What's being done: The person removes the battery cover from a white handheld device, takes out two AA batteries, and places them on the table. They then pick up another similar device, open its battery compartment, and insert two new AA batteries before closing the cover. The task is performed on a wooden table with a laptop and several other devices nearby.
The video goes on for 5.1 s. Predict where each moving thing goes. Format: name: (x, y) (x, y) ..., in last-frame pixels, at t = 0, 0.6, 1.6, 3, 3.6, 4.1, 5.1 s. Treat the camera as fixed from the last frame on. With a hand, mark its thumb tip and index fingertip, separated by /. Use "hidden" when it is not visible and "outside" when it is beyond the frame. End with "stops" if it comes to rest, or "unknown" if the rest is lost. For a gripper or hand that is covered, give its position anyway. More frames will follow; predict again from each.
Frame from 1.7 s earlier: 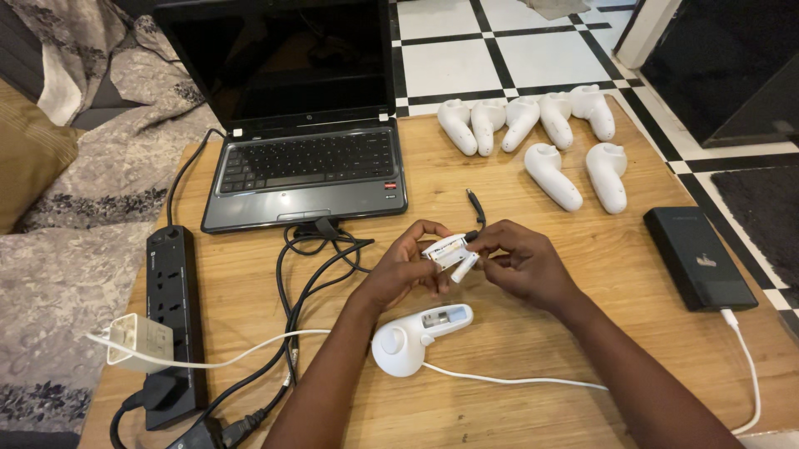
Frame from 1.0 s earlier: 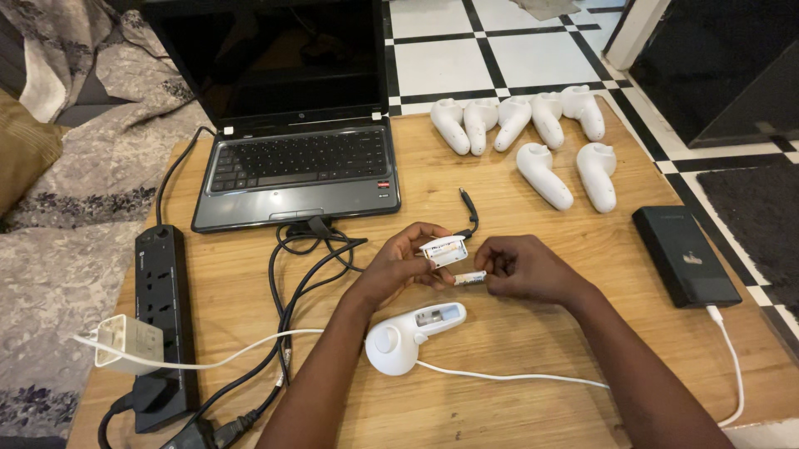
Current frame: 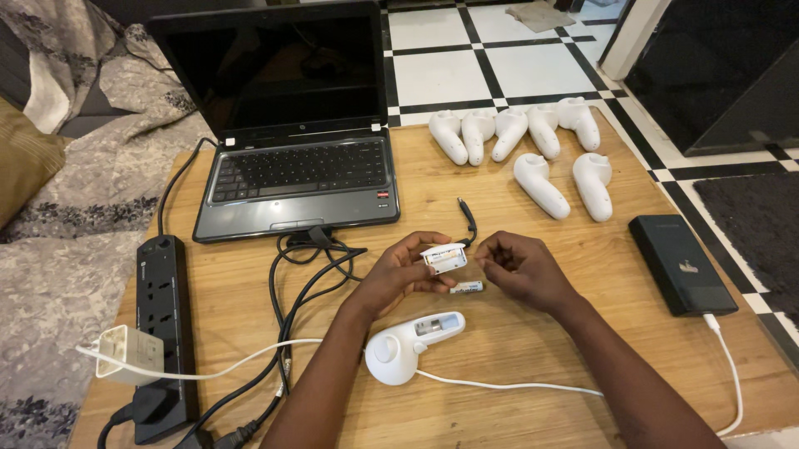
white battery holder cover: (444, 258) (439, 246) (437, 243) (439, 245) (441, 248) (441, 247) (457, 256)
right hand: (481, 264)/(480, 261) (479, 279)/(459, 243) (465, 298)/(454, 240) (467, 293)/(455, 242) (472, 286)/(459, 243) (479, 288)/(460, 242) (470, 264)/(463, 243)

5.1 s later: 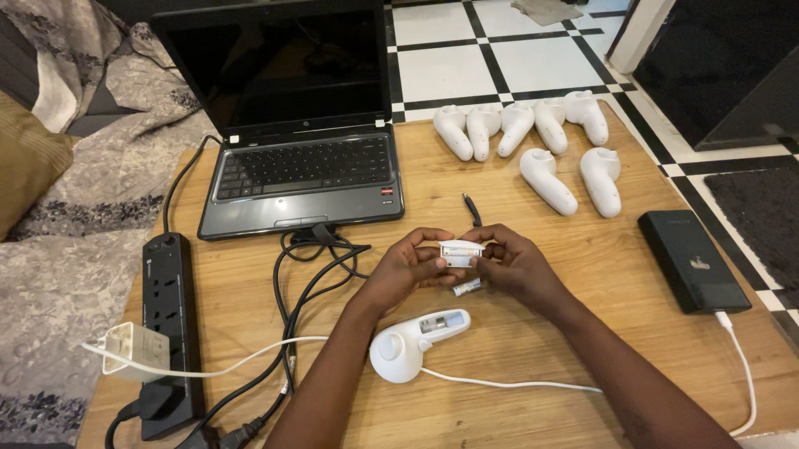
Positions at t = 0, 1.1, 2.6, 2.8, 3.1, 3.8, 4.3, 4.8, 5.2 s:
left hand: (444, 263)/(450, 239) (450, 271)/(451, 247) (449, 280)/(451, 223) (450, 282)/(455, 224) (451, 283)/(453, 228) stops
right hand: (474, 261)/(467, 240) (467, 260)/(463, 244) (460, 269)/(462, 229) (460, 272)/(458, 230) (458, 273)/(457, 229) (458, 277)/(457, 241) (456, 278)/(459, 243) (458, 278)/(459, 258) (457, 276)/(459, 260)

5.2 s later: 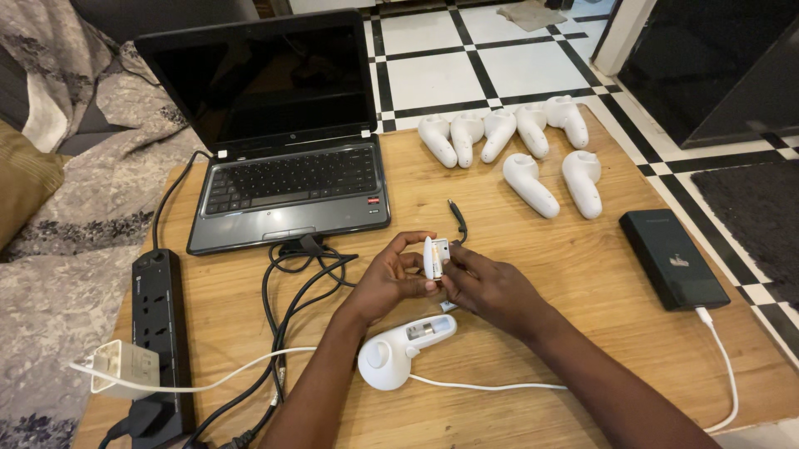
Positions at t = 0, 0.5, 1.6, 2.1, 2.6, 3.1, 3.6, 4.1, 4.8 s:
white battery holder cover: (436, 257) (437, 256) (439, 266) (442, 272) (453, 271) (454, 264) (450, 263) stops
white AA battery: (436, 258) (437, 257) hidden hidden (453, 272) (452, 263) hidden hidden hidden
left hand: (437, 286)/(435, 237) (437, 286)/(437, 233) (421, 277)/(445, 252) (423, 277)/(446, 261) (438, 274)/(449, 259) (435, 275)/(444, 251) (436, 271)/(445, 254) (437, 275)/(445, 260) (437, 280)/(445, 257)
right hand: (446, 283)/(447, 267) (448, 283)/(448, 267) (453, 285)/(442, 262) (452, 285)/(449, 265) (468, 272)/(466, 259) (471, 261)/(470, 254) (459, 282)/(446, 261) (460, 284)/(443, 262) (459, 282)/(451, 261)

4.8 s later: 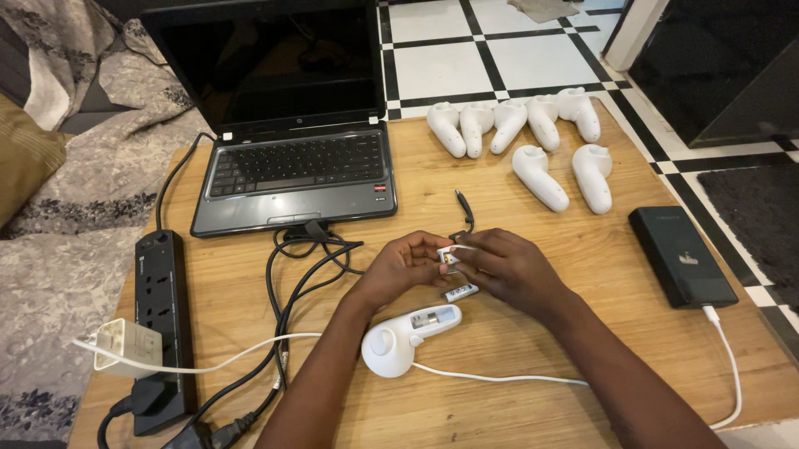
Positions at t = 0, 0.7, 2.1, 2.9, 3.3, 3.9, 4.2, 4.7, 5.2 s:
white AA battery: hidden hidden (464, 285) (468, 315) stops
white controller with open battery compartment: (408, 335) (408, 335) (408, 335) (408, 335) (411, 335) (412, 339) (411, 344) (422, 294) (444, 196)
left hand: (442, 270)/(451, 247) (446, 274)/(455, 252) (437, 256)/(443, 247) (431, 252)/(439, 243) (405, 230)/(430, 230) (389, 225)/(429, 236) (355, 214)/(407, 221) (308, 220)/(367, 214) (340, 180)/(376, 162)
right hand: (465, 272)/(458, 251) (463, 271)/(459, 250) (476, 287)/(463, 279) (471, 291)/(462, 282) (466, 327)/(444, 286) (454, 338)/(439, 311) (457, 337)/(439, 311) (467, 303)/(466, 276) (467, 221)/(486, 206)

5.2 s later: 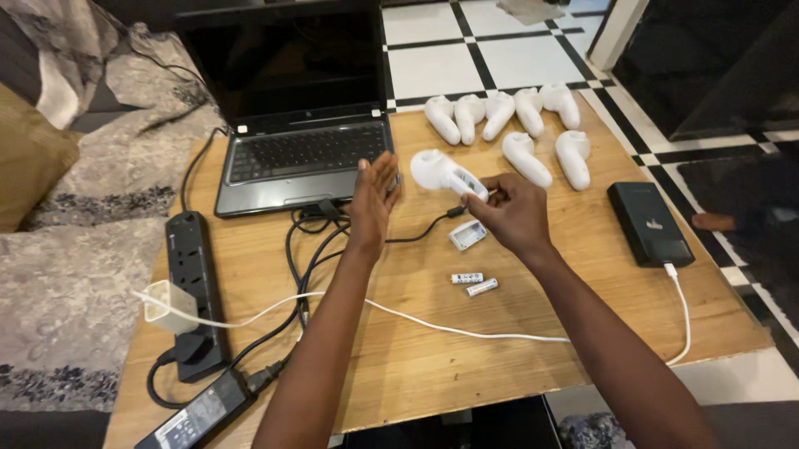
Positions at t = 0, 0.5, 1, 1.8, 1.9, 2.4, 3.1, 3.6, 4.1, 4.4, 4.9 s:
white battery holder cover: (468, 234) (468, 234) (468, 234) (468, 234) (468, 234) (468, 234) (468, 234) (462, 241) (454, 208) (436, 177) (424, 176)
white controller with open battery compartment: (446, 176) (434, 127) (419, 132) (414, 134) stops
left hand: (360, 165)/(387, 153) (373, 117)/(394, 115) (375, 114)/(394, 117) (377, 116)/(397, 122) (377, 115)/(397, 121) (379, 140)/(402, 138) (409, 206)/(429, 197) (408, 206)/(428, 198) (397, 182)/(415, 173) (390, 159)/(403, 158) (388, 160)/(404, 158)
right hand: (465, 198)/(480, 186) (442, 149)/(459, 145) (423, 149)/(439, 146) (410, 152)/(432, 148) (410, 154)/(432, 154) (444, 158)/(451, 160) (476, 223)/(475, 220) (471, 238)/(469, 226) (467, 205)/(467, 198) (446, 174)/(450, 172) (434, 171)/(441, 167)

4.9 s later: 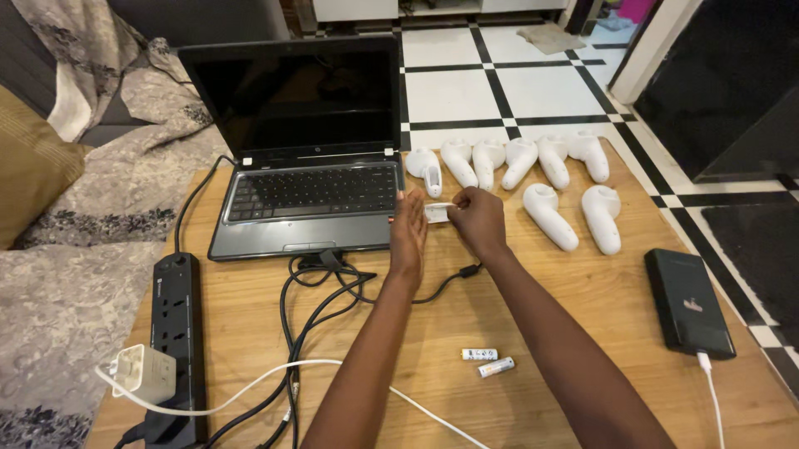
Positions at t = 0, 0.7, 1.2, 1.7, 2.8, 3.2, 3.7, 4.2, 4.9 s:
white AA battery: (496, 367) (496, 367) (496, 367) (494, 371) (496, 368) (476, 349) (465, 346) stops
white AA battery: (479, 354) (479, 354) (479, 354) (484, 355) (466, 339) (467, 338) (466, 336) (463, 336) (461, 330)
left hand: (398, 197)/(416, 190) (419, 226)/(427, 207) (445, 286)/(452, 262) (438, 277)/(466, 277) (420, 265)/(460, 265) stops
right hand: (449, 208)/(457, 203) (473, 229)/(473, 221) (484, 347)/(478, 334) (494, 369)/(480, 348) (510, 377)/(470, 332) (485, 360)/(471, 332) (480, 367)/(468, 334) (479, 359)/(466, 336) (486, 319)/(478, 309)

